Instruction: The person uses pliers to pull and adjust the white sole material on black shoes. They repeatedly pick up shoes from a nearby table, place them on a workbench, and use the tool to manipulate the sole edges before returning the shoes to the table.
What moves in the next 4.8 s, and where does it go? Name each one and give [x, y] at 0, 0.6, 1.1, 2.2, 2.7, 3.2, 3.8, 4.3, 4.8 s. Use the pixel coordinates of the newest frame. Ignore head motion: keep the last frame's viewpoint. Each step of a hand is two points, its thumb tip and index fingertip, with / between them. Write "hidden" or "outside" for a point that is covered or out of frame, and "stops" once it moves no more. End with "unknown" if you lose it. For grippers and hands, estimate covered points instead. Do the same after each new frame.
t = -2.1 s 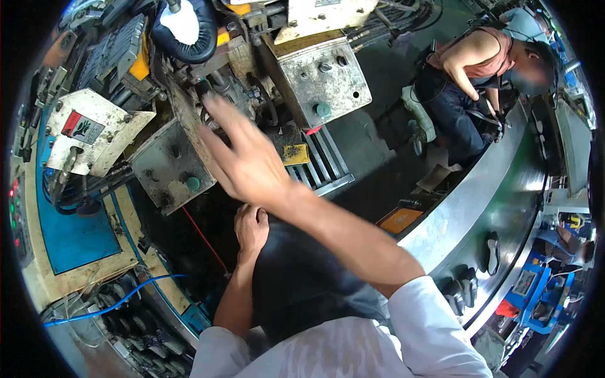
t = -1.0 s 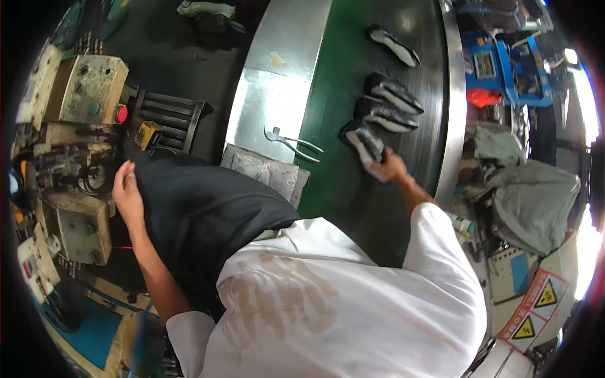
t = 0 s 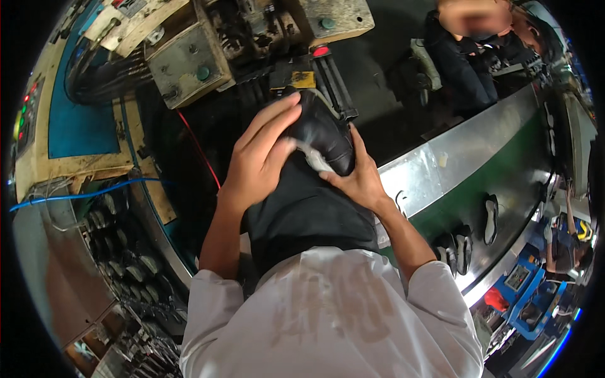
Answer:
black shoe with white insole: [321, 132] [301, 170] [234, 170] [216, 156] [224, 202] [216, 206] [240, 149] outside outside
black shoe with white insole: outside outside outside outside outside outside outside outside [182, 63]
left hand: [294, 146]/[293, 103] [302, 194]/[290, 150] [254, 139]/[235, 104] [222, 140]/[227, 139] [237, 131]/[239, 126] [233, 133]/[236, 125] [217, 119]/[213, 111] outside [178, 75]/[206, 65]
right hand: [324, 174]/[353, 125] [313, 183]/[332, 134] [300, 175]/[302, 123] [297, 196]/[261, 187] [312, 190]/[279, 180] [303, 194]/[269, 182] [304, 187]/[286, 159] [351, 69]/[336, 23] [251, 18]/outside

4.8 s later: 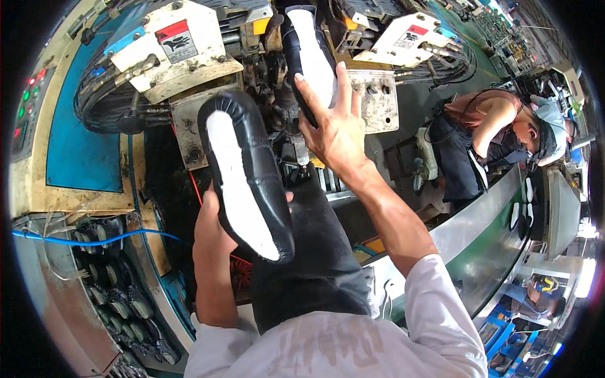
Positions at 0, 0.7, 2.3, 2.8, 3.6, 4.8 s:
black shoe with white insole: [246, 178] [265, 234] [301, 241] [322, 255] [320, 255] [315, 255]
metal lasting pliers: [387, 297] [387, 297] hidden [389, 286] [343, 269] [307, 277]
left hand: [236, 186]/[259, 171] [235, 234]/[271, 220] [291, 264]/[264, 208] [287, 252]/[280, 235] [296, 271]/[291, 239] [295, 271]/[282, 241]
right hand: [306, 121]/[294, 80] [306, 114]/[302, 79] [327, 266]/[332, 229] [381, 281]/[397, 271] [336, 264]/[336, 267] [315, 281]/[326, 281]

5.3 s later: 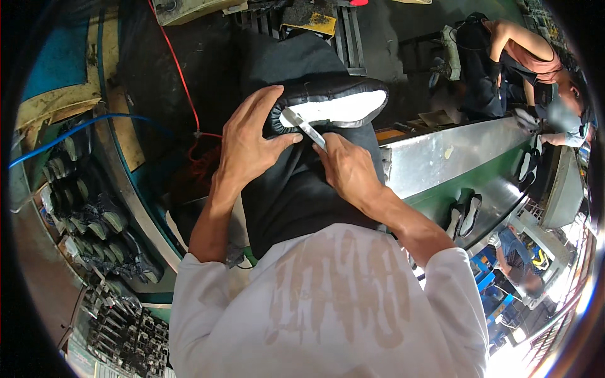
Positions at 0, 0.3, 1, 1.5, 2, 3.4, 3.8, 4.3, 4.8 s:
black shoe with white insole: [328, 106] [329, 104] [326, 107] [325, 108] [330, 108] [327, 108] [326, 108] [323, 107] [315, 106]
metal lasting pliers: [309, 130] [309, 131] [321, 105] [302, 115] [314, 150] [301, 113] [308, 110] [299, 113] [354, 91]
left hand: [293, 139]/[282, 88] [292, 140]/[290, 97] [287, 137]/[281, 108] [282, 141]/[278, 99] [282, 141]/[278, 106] [283, 138]/[276, 108] [282, 145]/[273, 118] [282, 139]/[265, 87] [280, 139]/[262, 86]
right hand: [318, 148]/[330, 150] [319, 153]/[332, 156] [317, 134]/[319, 128] [309, 137]/[314, 153] [321, 155]/[322, 173] [308, 135]/[319, 139] [315, 136]/[320, 144] [303, 138]/[315, 154] [340, 119]/[328, 140]

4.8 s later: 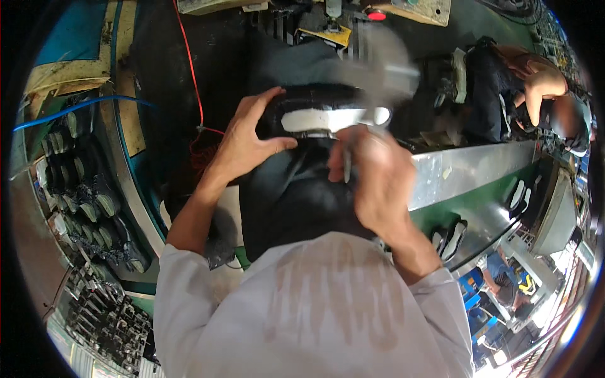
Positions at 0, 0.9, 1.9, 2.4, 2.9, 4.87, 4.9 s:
black shoe with white insole: [327, 114] [333, 116] [314, 133] [321, 134] [313, 135] hidden hidden
metal lasting pliers: [372, 106] [298, 134] [352, 91] [364, 83] [417, 72] [330, 100] [327, 101]
left hand: [288, 142]/[277, 87] [285, 140]/[282, 87] [320, 161]/[294, 124] [328, 161]/[292, 117] [319, 167]/[290, 130] [149, 236]/[147, 241] [146, 216]/[143, 224]
right hand: [357, 130]/[340, 150] [302, 150]/[317, 166] [366, 113]/[374, 107] [374, 99]/[380, 89] [374, 93]/[378, 86] [332, 127]/[338, 116] [330, 128]/[337, 118]

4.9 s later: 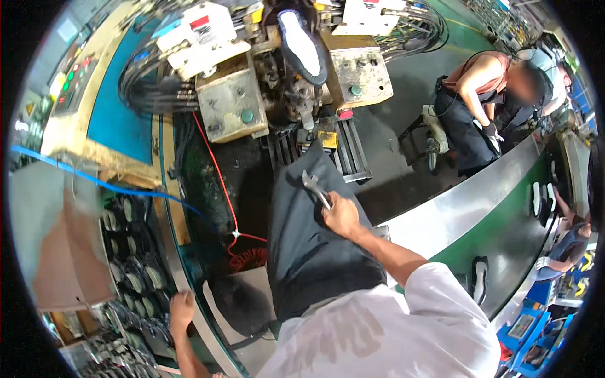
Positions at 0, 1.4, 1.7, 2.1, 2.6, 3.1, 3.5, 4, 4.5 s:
black shoe with white insole: [302, 45] [307, 195] [320, 201] [318, 198] [313, 202] stops
metal lasting pliers: [318, 191] [334, 212] [347, 188] [333, 219] [321, 222] [316, 218] [313, 221] [323, 219] [301, 211]
left hand: [191, 293]/[188, 300] [303, 210]/[287, 191] [296, 206]/[290, 177] [305, 223]/[293, 188] [305, 225]/[288, 192] [303, 225]/[286, 192] [301, 227]/[286, 195] [300, 229]/[290, 203] [296, 229]/[285, 208]
right hand: [325, 210]/[329, 201] [331, 227]/[331, 215] [350, 200]/[350, 191] [333, 225]/[340, 234] [320, 231]/[330, 242] [318, 234]/[330, 242] [324, 234]/[332, 233] [324, 231]/[337, 237] [302, 226]/[313, 229]

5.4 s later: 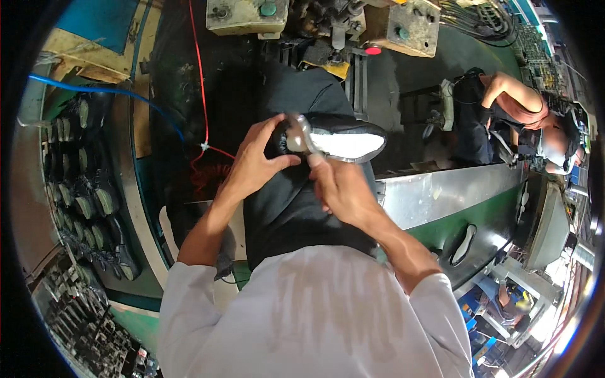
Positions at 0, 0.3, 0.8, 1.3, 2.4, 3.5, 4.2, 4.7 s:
black shoe with white insole: [331, 141] [331, 143] [318, 142] [298, 163] [146, 302] hidden hidden hidden
metal lasting pliers: [308, 140] [300, 154] [377, 121] [398, 144] [386, 127] [429, 197] [429, 197] hidden
black shoe with white insole: hidden hidden hidden hidden hidden [305, 305] [364, 283] [412, 197]
left hand: [293, 159]/[280, 115] [291, 161]/[278, 115] [279, 154]/[267, 110] [302, 179]/[291, 155] [167, 304]/[144, 305] [364, 116]/[379, 116] [372, 182]/[384, 182] [423, 190]/[420, 165]
right hand: [317, 161]/[319, 177] [310, 164]/[313, 180] [358, 144]/[370, 140] [365, 160]/[367, 144] [383, 111]/[388, 120] [341, 349]/[342, 352] [377, 293]/[374, 290] [389, 243]/[414, 214]

